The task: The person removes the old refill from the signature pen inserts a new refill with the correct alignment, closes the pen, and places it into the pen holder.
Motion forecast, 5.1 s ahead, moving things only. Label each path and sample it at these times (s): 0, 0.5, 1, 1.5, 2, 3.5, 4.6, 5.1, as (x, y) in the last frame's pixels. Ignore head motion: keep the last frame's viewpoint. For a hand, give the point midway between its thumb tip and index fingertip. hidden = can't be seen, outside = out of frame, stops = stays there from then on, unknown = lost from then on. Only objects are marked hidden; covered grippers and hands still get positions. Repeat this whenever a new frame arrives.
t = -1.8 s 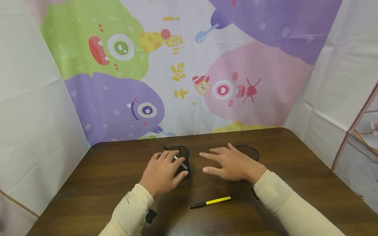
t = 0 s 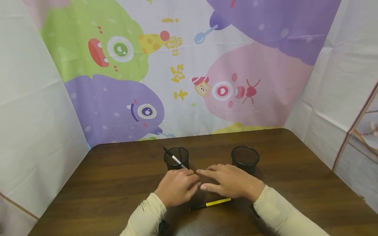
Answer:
yellow and black pen: (210, 204) (210, 204) (210, 204) (210, 204) (210, 204) (209, 188) (207, 178) (207, 178)
right hand: (198, 176) (203, 183) (205, 187) (209, 194) (209, 200) (209, 186) (206, 178) (206, 177)

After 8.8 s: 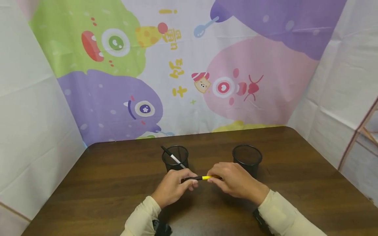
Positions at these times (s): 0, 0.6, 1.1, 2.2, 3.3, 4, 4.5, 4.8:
left hand: (197, 178) (196, 179) (196, 179) (195, 170) (194, 171) (193, 172) stops

